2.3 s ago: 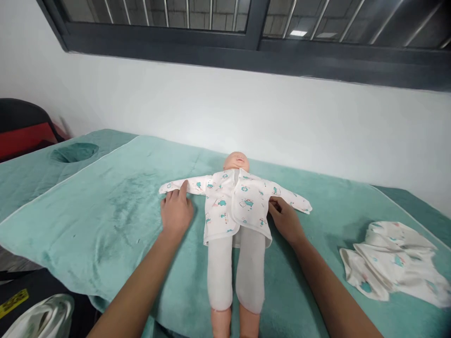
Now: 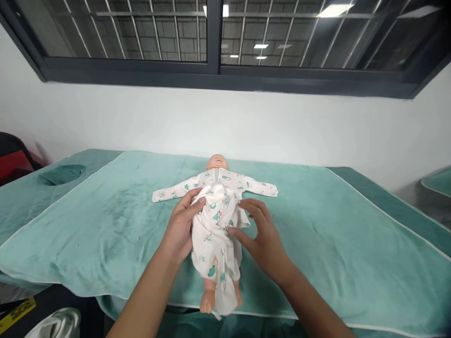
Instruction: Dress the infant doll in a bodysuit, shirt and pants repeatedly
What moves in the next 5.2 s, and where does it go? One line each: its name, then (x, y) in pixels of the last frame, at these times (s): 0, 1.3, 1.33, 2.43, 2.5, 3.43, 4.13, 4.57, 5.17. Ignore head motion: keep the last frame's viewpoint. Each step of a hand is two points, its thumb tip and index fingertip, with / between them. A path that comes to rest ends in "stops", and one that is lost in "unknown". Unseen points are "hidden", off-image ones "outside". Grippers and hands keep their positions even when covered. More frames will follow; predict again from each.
white printed baby pants: (217, 239) (221, 265) (214, 265) (238, 274) (231, 271) (238, 335) (243, 320) (237, 297) (228, 251)
left hand: (207, 199)/(207, 190) (212, 215)/(206, 227) (210, 214)/(203, 225) (239, 244)/(237, 245) (226, 225)/(229, 224) (233, 322)/(236, 310) (238, 312)/(240, 303) (230, 260)/(233, 263) (228, 221)/(228, 216)
right hand: (231, 231)/(237, 210) (247, 232)/(243, 246) (245, 240)/(243, 253) (258, 216)/(231, 224) (251, 235)/(225, 239) outside (241, 295)/(233, 283) (245, 267)/(228, 254) (247, 244)/(243, 238)

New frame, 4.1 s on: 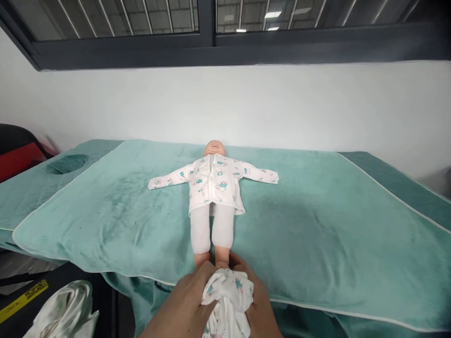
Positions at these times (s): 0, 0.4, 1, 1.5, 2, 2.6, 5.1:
white printed baby pants: (228, 302) (222, 281) (218, 237) (216, 229) (206, 226) (201, 229) (195, 280)
left hand: (221, 296)/(226, 287) (217, 246)/(220, 248) (220, 207)/(220, 203) (222, 194)/(220, 191) (195, 189)/(188, 196) (203, 190)/(206, 197) unknown
right hand: (228, 279)/(223, 267) (233, 253)/(218, 240) (238, 231)/(236, 225) (235, 222)/(236, 219) (246, 213)/(240, 210) (211, 195)/(209, 193) (201, 252)/(198, 248)

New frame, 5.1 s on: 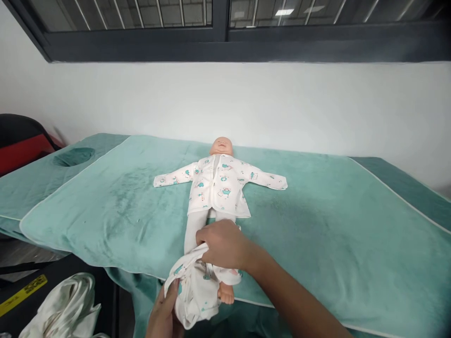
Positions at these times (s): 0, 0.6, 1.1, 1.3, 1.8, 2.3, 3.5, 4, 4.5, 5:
white printed baby pants: (199, 284) (199, 272) (196, 248) (199, 247) (204, 248) (204, 248) (210, 238) (214, 221) (218, 218) (218, 218)
white printed baby shirt: (218, 184) (218, 184) (218, 184) (218, 184) (219, 177) (221, 170) stops
right hand: (206, 255)/(203, 251) (199, 257)/(204, 245) (210, 230)/(208, 229) (214, 225)/(210, 222) (218, 205)/(221, 197) (290, 203)/(294, 202) (244, 208)/(245, 209) (240, 172)/(235, 171) (238, 171)/(243, 178) (241, 186)/(241, 188)

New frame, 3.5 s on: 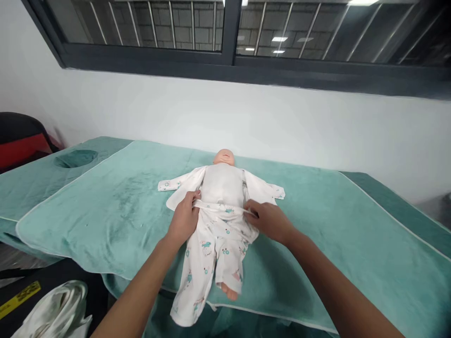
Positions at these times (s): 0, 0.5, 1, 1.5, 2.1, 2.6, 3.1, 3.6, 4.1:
white printed baby pants: (215, 244) (218, 228) (221, 225) (222, 224) (224, 228) (225, 227) (224, 225) (227, 222) (224, 215)
infant doll: (223, 206) (223, 206) (223, 206) (223, 206) (224, 195) stops
left hand: (196, 208)/(201, 199) (202, 185)/(207, 183) (210, 180)/(208, 186) (211, 191)/(213, 191) (212, 192)/(215, 186) (206, 191)/(209, 186) (208, 183)/(209, 181) (219, 180)/(213, 181) (213, 167)/(211, 172)
right hand: (247, 216)/(247, 217) (243, 181)/(237, 180) (240, 180)/(244, 188) (243, 195)/(243, 196) (238, 194)/(234, 189) (241, 190)/(238, 190) (245, 181)/(243, 183) (242, 172)/(241, 177) (233, 174)/(239, 178)

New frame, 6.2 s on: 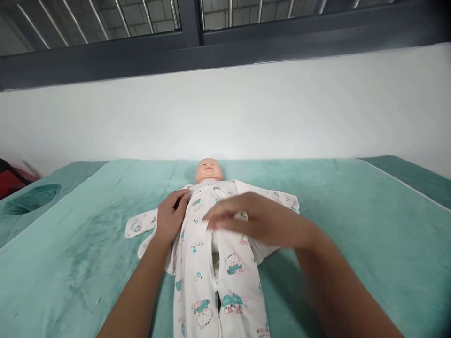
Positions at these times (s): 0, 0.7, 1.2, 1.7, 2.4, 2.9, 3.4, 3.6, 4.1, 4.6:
left hand: (185, 196)/(188, 195) (187, 209)/(189, 212) (183, 199)/(180, 206) (183, 219)/(188, 223) (187, 235)/(199, 216) (195, 228)/(199, 211) (200, 224)/(203, 213) (200, 232)/(204, 224) (202, 234)/(205, 222) (201, 223)/(204, 214)

